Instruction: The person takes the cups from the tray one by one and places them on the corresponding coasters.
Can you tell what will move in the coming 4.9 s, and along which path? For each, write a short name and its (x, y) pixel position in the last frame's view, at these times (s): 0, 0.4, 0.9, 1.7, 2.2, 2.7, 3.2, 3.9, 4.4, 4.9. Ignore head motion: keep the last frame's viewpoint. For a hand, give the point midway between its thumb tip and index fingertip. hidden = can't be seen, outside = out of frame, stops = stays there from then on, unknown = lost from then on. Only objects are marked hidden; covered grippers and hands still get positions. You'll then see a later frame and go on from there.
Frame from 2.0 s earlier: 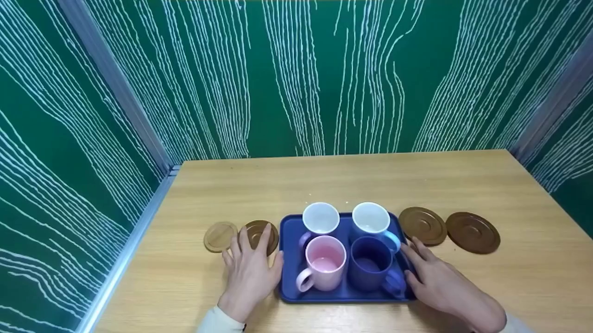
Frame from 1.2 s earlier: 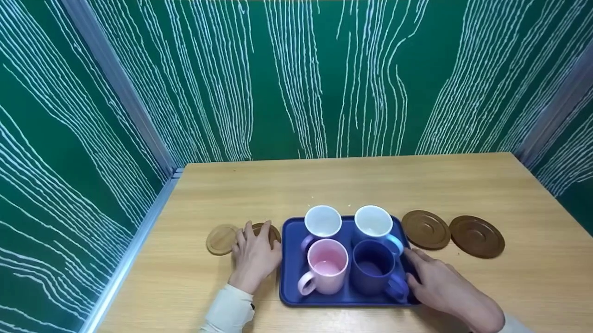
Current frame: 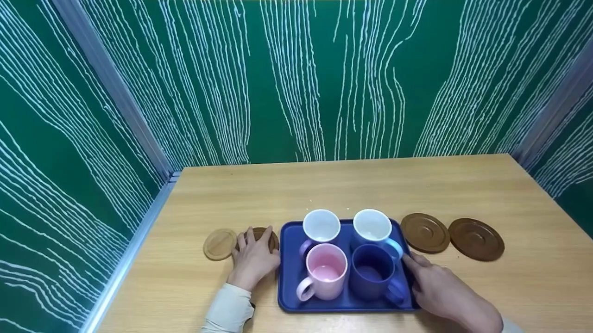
small dark brown wooden coaster: (260, 244) (261, 244) (260, 243) (260, 232) (261, 223) (262, 213) (267, 206) (284, 199) (296, 199) (297, 199)
left hand: (285, 235) (285, 237) (285, 238) (285, 226) (287, 217) (288, 208) (292, 202) (309, 195) (317, 196) (318, 197)

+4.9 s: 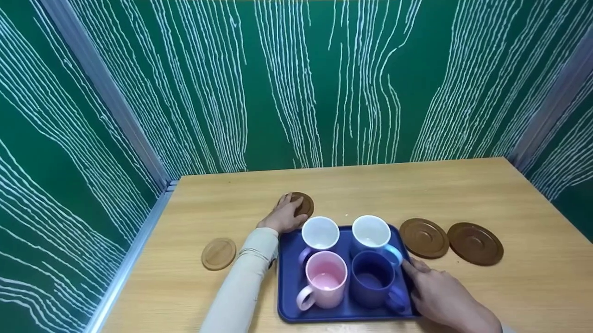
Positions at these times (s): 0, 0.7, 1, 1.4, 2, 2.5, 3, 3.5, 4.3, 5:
left hand: (317, 204) (313, 197) (305, 190) (296, 204) (297, 255) (300, 275) stops
right hand: (414, 271) (415, 272) (417, 272) (416, 271) (418, 272) (418, 274) (416, 273) (416, 272) (431, 244) (428, 228)

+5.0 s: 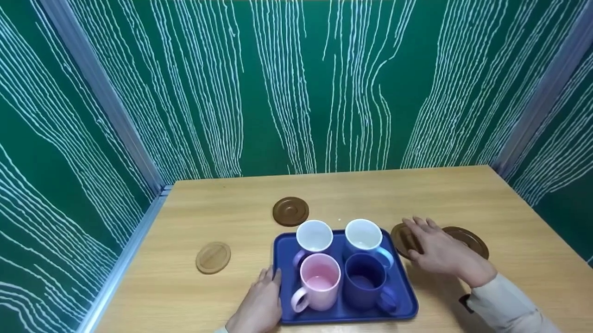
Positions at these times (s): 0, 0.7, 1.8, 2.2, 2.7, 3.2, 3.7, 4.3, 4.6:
medium dark brown wooden coaster: (413, 241) (414, 240) (409, 230) (406, 226) (401, 219) (393, 212) (380, 207) (367, 205) (361, 205)
right hand: (417, 232) (411, 239) (408, 229) (406, 222) (404, 216) (397, 208) (384, 204) (375, 202) (368, 204)

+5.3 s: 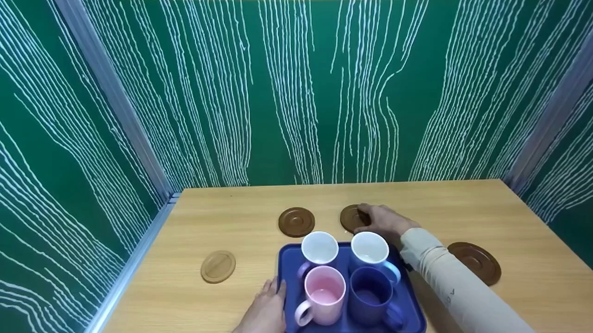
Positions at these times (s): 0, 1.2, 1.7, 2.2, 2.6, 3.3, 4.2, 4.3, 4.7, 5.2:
right hand: (366, 218) (395, 204) (410, 217) (414, 252) (413, 273) (413, 283) (409, 283) stops

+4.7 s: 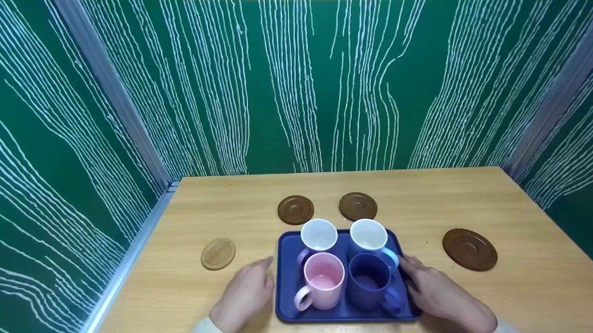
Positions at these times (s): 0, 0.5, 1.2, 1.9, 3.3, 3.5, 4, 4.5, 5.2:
light bamboo coaster: (218, 253) (218, 253) (218, 254) (220, 251) (244, 220) (245, 218) (247, 214) stops
left hand: (284, 265) (253, 250) (243, 249) (242, 248) (266, 219) (268, 216) (269, 212) (270, 212) (266, 198)

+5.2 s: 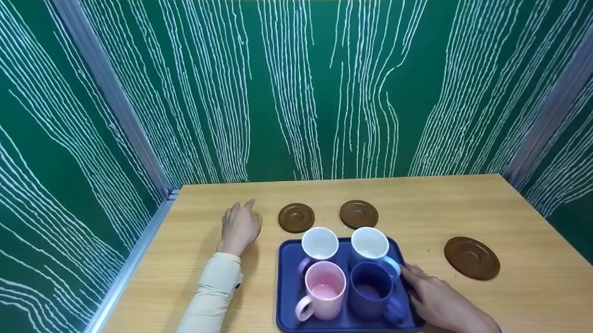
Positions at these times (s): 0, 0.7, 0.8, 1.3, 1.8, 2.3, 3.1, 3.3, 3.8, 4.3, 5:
left hand: (266, 206) (285, 230) (288, 235) (296, 257) (300, 270) (299, 275) stops
right hand: (406, 276) (406, 275) (407, 275) (407, 276) (406, 275) (408, 277) (408, 276) (407, 276) (409, 275) (446, 246) (464, 248)

